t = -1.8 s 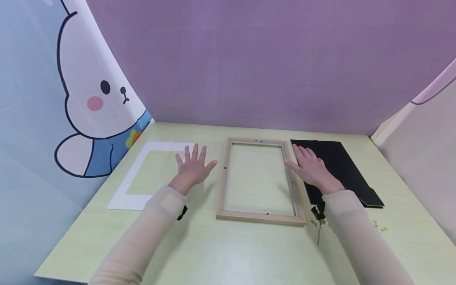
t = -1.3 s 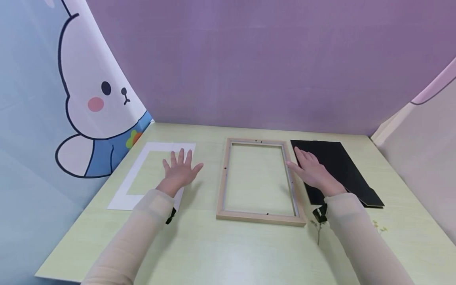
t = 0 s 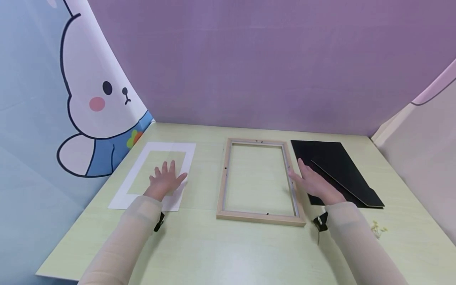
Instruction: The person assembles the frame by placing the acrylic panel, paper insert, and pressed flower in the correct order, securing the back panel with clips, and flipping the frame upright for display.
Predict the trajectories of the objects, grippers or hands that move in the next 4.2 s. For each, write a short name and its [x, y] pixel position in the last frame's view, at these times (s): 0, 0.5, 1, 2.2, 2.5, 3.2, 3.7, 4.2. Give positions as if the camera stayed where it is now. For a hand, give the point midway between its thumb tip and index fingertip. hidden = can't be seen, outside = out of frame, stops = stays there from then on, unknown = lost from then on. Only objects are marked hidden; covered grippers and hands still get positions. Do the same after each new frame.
clear acrylic panel: [156, 173] [156, 173] [156, 173] [157, 172] [158, 170] [165, 164] [182, 156] [207, 154]
left hand: [177, 168] [170, 172] [165, 182] [157, 184] [156, 184] [150, 172] [166, 165] [181, 163]
right hand: [294, 165] [294, 173] [293, 174] [292, 176] unknown

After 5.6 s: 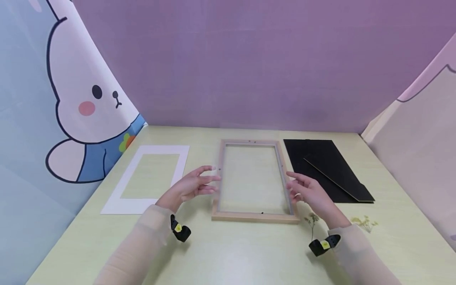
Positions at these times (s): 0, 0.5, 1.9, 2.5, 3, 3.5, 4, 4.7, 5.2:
left hand: [212, 173] [218, 178] [221, 182] [219, 182] [217, 183] [218, 183] [218, 183] [172, 178] [145, 183]

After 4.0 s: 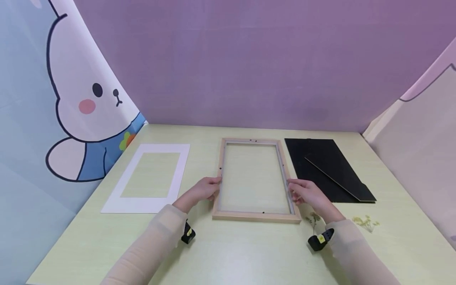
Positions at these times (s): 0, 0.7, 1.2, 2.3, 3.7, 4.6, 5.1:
white paper mat: [150, 175] [150, 175] [150, 175] [149, 176] [152, 173] [174, 151] [192, 142]
left hand: [219, 182] [173, 177] [145, 182] [110, 196] [111, 187] [139, 173] [157, 166]

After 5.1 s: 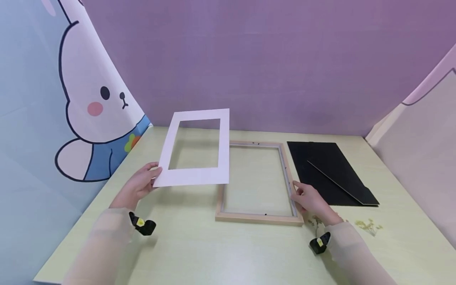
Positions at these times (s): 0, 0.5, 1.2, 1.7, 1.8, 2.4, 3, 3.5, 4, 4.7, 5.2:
white paper mat: [196, 144] [217, 145] [240, 151] [249, 156] [250, 157] [255, 166] [256, 170] [257, 172] stops
left hand: [161, 167] [180, 165] [202, 169] [211, 173] [213, 173] [220, 180] [224, 185] stops

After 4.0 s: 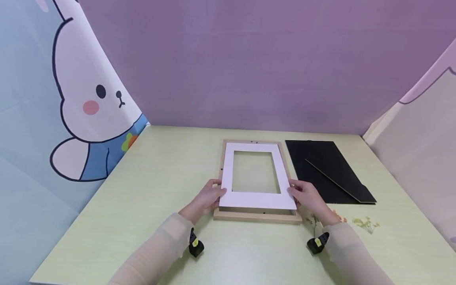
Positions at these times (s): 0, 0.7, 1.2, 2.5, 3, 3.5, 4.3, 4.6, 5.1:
left hand: [223, 186] [222, 184] [222, 187] [218, 188] [218, 188] [216, 190] [215, 195] stops
right hand: [288, 185] [288, 188] [288, 189] [290, 189] [290, 190] [289, 192] [288, 195] [292, 194] [306, 198]

